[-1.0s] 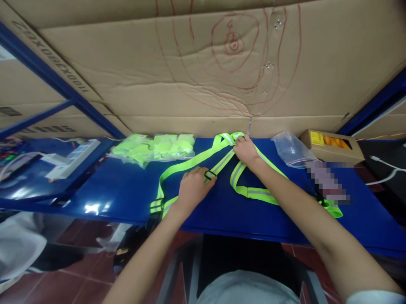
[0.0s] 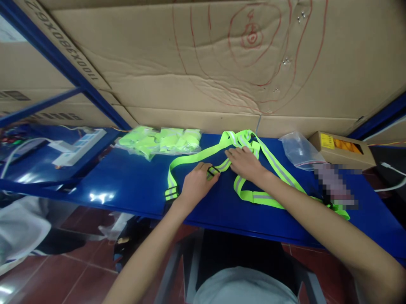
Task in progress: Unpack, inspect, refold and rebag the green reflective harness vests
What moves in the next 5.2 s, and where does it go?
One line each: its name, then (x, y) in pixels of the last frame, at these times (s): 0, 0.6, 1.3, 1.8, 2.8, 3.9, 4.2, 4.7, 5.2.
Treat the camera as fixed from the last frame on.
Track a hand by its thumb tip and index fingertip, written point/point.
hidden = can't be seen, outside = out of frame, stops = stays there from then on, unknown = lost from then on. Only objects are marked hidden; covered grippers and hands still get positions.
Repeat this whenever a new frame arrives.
green reflective harness vest: (231, 165) (230, 166) (239, 163) (239, 165) (239, 166) (234, 169) stops
left hand: (217, 173)/(212, 166) (218, 174)/(213, 173) (204, 169)/(209, 165) (203, 182)/(208, 173) (225, 171)/(216, 163) (208, 193)/(204, 180) (209, 193)/(205, 181) (211, 189)/(206, 181) (205, 200)/(203, 186)
right hand: (232, 161)/(227, 154) (235, 157)/(233, 157) (226, 173)/(216, 162) (227, 164)/(221, 161) (228, 163)/(221, 156) (229, 163)/(219, 158) (229, 165)/(219, 160) (221, 173)/(209, 168) (247, 205)/(236, 186)

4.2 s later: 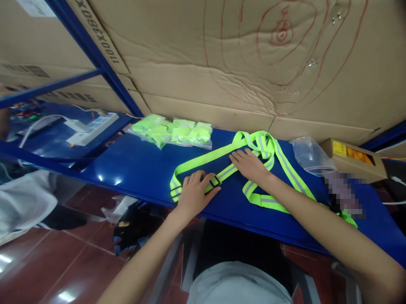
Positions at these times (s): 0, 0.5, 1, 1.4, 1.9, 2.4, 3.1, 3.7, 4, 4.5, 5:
green reflective harness vest: (244, 166) (245, 166) (247, 164) (248, 167) (249, 166) (257, 169) (257, 170) (257, 166) (256, 166) (256, 166) (248, 166)
left hand: (218, 186)/(214, 174) (220, 182)/(215, 174) (214, 192)/(213, 178) (242, 209)/(244, 192) (284, 183)/(298, 185) (277, 193)/(277, 187) (262, 198)/(266, 201) (280, 183)/(287, 177) (281, 183)/(280, 174) (292, 202)/(290, 201) (280, 183)/(281, 187)
right hand: (239, 161)/(229, 156) (231, 169)/(219, 162) (256, 202)/(246, 182) (297, 224)/(296, 205) (331, 221)/(340, 202) (343, 236)/(355, 218) (338, 246)/(356, 228) (309, 224)/(304, 209) (308, 223)/(301, 210) (290, 212)/(297, 203) (300, 223)/(306, 213)

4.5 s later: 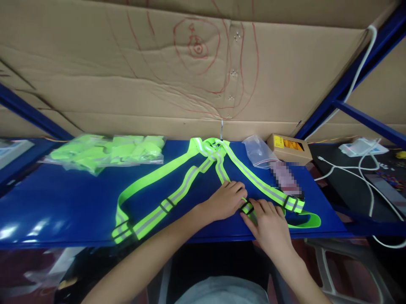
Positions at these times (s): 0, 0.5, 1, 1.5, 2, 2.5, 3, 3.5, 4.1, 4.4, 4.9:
green reflective harness vest: (209, 173) (201, 175) (197, 179) (199, 178) (200, 175) (198, 178) (197, 179) (197, 180) (198, 179) (198, 178) (198, 174)
left hand: (244, 201)/(244, 200) (232, 185)/(234, 189) (219, 172)/(226, 170) (248, 202)/(242, 204) (221, 178)/(213, 181) (231, 189)/(239, 186) (239, 192)/(242, 185) (239, 191)/(242, 185) (261, 209)/(255, 213) (254, 210)/(246, 212) (242, 199)/(230, 202)
right hand: (244, 211)/(250, 200) (252, 220)/(257, 208) (260, 225)/(264, 209) (293, 210)/(296, 203) (313, 214)/(313, 222) (283, 213)/(281, 198) (236, 219)/(240, 202) (260, 227)/(263, 213) (296, 219)/(291, 200) (300, 218)/(297, 198) (299, 216)/(294, 201)

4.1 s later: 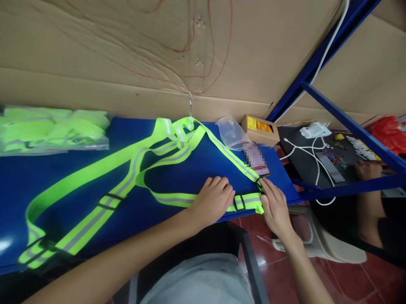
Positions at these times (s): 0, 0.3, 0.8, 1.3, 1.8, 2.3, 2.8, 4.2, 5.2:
left hand: (233, 192)/(228, 195) (227, 193)/(219, 195) (215, 184)/(202, 187) (219, 184)/(218, 188) (214, 181)/(211, 185) (228, 195)/(233, 184) (229, 199)/(231, 185) (222, 188)/(218, 189) (217, 189)/(216, 188)
right hand: (264, 196)/(261, 180) (268, 195)/(266, 178) (266, 193)/(263, 180) (217, 204)/(221, 181) (225, 200)/(228, 184) (228, 197)/(228, 176) (226, 205)/(228, 182) (224, 194)/(228, 178) (223, 196)/(226, 177)

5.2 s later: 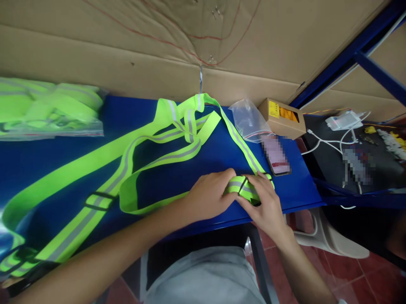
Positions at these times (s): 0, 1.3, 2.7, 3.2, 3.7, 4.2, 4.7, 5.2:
green reflective harness vest: (168, 159) (182, 161) (179, 160) (179, 154) (176, 151) (167, 158) (156, 154) (156, 157)
left hand: (232, 190)/(231, 189) (188, 132)/(194, 123) (199, 131)/(203, 125) (185, 138)/(181, 148) (205, 211)/(205, 195) (206, 155)/(203, 144) (189, 178)/(193, 160) (49, 287)/(33, 283)
right hand: (239, 198)/(244, 177) (273, 212)/(267, 191) (265, 199)/(260, 180) (261, 209)/(255, 194) (262, 205)/(258, 189) (237, 224)/(235, 202) (213, 226)/(212, 201) (200, 229)/(202, 201)

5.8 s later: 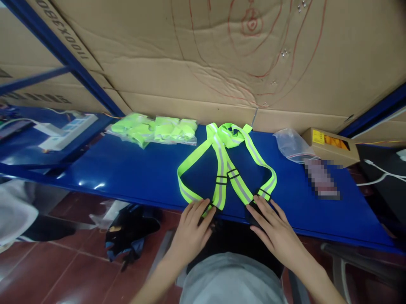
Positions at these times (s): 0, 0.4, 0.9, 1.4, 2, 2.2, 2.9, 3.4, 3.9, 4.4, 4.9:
green reflective harness vest: (227, 165) (231, 164) (230, 166) (232, 170) (235, 172) (235, 173) (234, 174) (227, 181) (228, 177) (228, 177) (224, 177)
left hand: (206, 223)/(215, 210) (231, 227)/(231, 209) (230, 228)/(233, 212) (228, 223)/(230, 209) (232, 221)/(231, 208) (233, 223)/(233, 207) (239, 228)/(243, 212) (194, 226)/(212, 218) (198, 227)/(212, 221) (197, 223)/(211, 222) (198, 230)/(216, 217)
right hand: (254, 225)/(247, 206) (245, 225)/(242, 204) (254, 231)/(245, 214) (254, 224)/(247, 211) (250, 224)/(247, 212) (246, 224)/(245, 212) (268, 224)/(256, 215) (258, 139)/(254, 138) (246, 129)/(248, 129) (242, 119)/(249, 120) (238, 134)/(237, 124)

